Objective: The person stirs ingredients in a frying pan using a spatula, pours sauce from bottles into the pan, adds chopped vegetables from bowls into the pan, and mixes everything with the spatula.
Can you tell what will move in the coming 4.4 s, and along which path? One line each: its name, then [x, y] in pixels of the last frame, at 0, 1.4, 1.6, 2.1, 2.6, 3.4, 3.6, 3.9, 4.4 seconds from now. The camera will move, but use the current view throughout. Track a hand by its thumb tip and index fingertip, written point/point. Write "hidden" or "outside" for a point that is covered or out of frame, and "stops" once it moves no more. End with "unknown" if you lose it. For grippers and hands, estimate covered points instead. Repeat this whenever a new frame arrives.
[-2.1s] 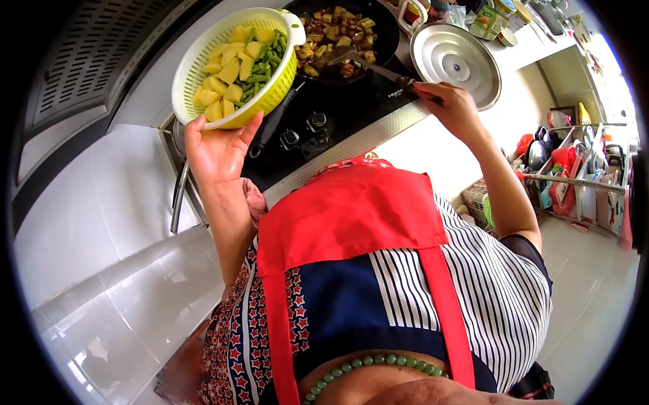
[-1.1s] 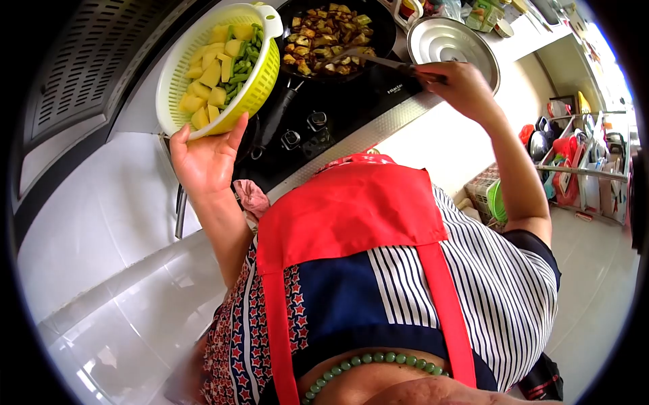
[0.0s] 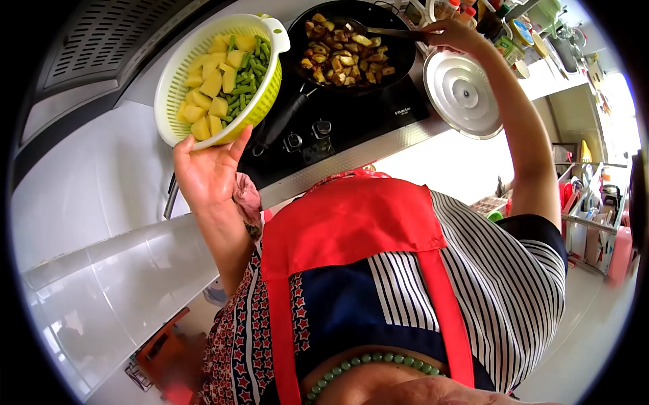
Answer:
metal spatula with wooden handle: [390, 32] [416, 82] [396, 94] [392, 42] [393, 45] [411, 51] [413, 30] [373, 13] [374, 25]
right hand: [430, 41]/[423, 33] [474, 111]/[464, 90] [451, 110]/[442, 95] [451, 49]/[436, 35] [436, 50]/[426, 38] [466, 54]/[458, 47] [461, 36]/[453, 30] [421, 17]/[413, 8] unknown

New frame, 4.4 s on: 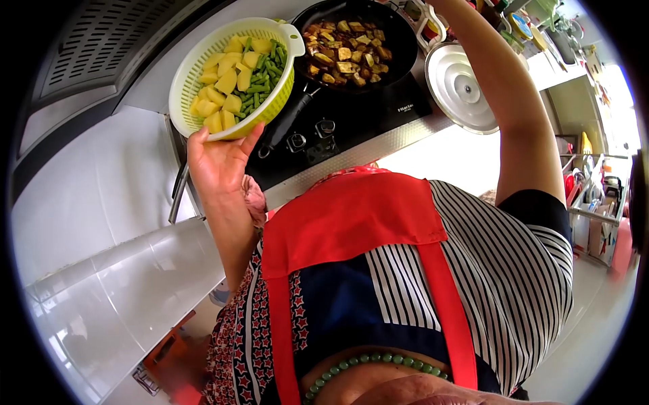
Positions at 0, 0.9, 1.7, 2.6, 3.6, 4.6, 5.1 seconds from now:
metal spatula with wooden handle: [375, 25] [379, 48] [391, 51] [393, 59] [384, 44] [360, 11] [423, 66]

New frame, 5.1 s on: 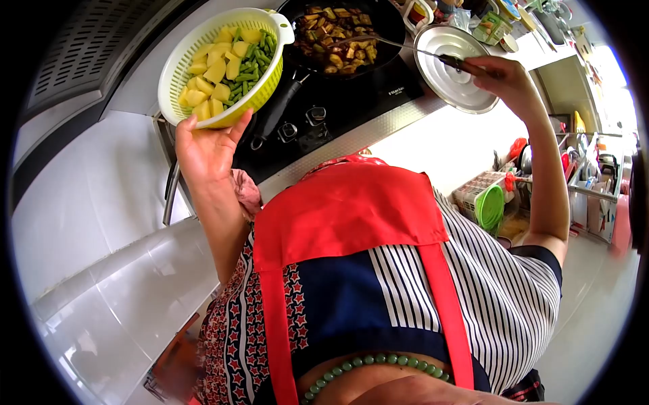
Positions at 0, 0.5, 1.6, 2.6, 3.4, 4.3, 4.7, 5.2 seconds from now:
white and yellow-green plastic colander bowl: [222, 68] [235, 55] outside [249, 9] [439, 75] [516, 69] [509, 56] [509, 56]
metal spatula with wooden handle: [411, 48] [392, 46] [403, 75] stops
left hand: [194, 115]/[206, 89] [203, 112]/[210, 79] [326, 17]/outside [248, 67]/[209, 34] [420, 112]/[428, 91] [541, 94]/[521, 85] [543, 108]/[530, 100] [501, 130]/[496, 107]
right hand: [475, 78]/[465, 62] [432, 89]/[431, 72] [294, 43]/[296, 35] [276, 69]/[273, 64] [519, 125]/[507, 118] [527, 90]/[527, 93] [530, 97]/[529, 96] [491, 89]/[481, 85]

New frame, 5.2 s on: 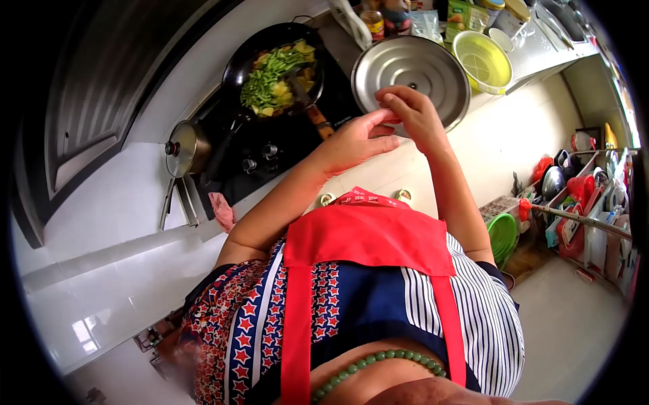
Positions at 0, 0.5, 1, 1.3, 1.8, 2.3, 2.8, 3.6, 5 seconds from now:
metal spatula with wooden handle: [308, 105] [280, 97] [236, 136] [245, 114] [259, 98] [262, 94] [300, 55] [293, 31] [242, 122]
left hand: [398, 143]/[402, 118] [212, 156]/[208, 142] [217, 164]/[223, 147] [221, 166]/[226, 148] [221, 166]/[223, 144] stops
right hand: [389, 98]/[382, 96] [294, 129]/[289, 109] [236, 154]/[238, 138] [247, 137]/[251, 127] [252, 97]/[259, 88] [271, 102]/[267, 92] [310, 56]/[312, 59] [311, 31]/[310, 25] [243, 129]/[244, 115]

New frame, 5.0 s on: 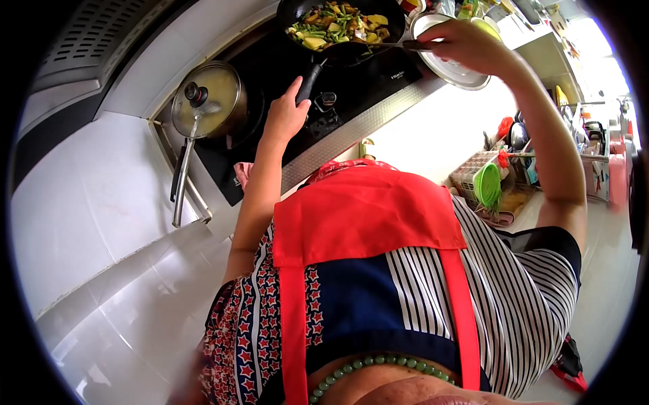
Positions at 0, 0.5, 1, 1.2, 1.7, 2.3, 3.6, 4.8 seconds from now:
metal spatula with wooden handle: [385, 45] [359, 22] [340, 32] [344, 23] [408, 34] [404, 21] outside outside
right hand: [436, 48]/[421, 36] [390, 33]/[384, 27] [378, 38]/[361, 24] [382, 31]/[366, 18] [443, 28]/[431, 22] [451, 24]/[438, 17] [425, 1]/outside outside

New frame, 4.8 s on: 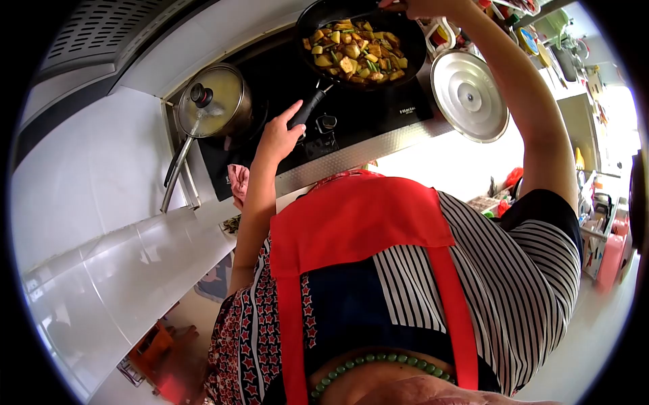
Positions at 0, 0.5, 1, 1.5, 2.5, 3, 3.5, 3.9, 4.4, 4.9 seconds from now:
metal spatula with wooden handle: [370, 12] [396, 76] [371, 87] [366, 50] [421, 56] [408, 58] [422, 39] [415, 50] [398, 15] [413, 29]
black frying pan: [360, 43] [354, 48] [351, 52] [346, 47] [351, 45] [355, 45] [358, 43] [361, 41] stops
right hand: [412, 16]/[389, 7] [443, 118]/[429, 92] [423, 105]/[412, 89] [407, 60]/[398, 47] [484, 63]/[470, 56] [458, 71]/[447, 57] [453, 48]/[451, 50] [458, 82]/[451, 64] [440, 29]/[431, 22] [473, 47]/[456, 26]

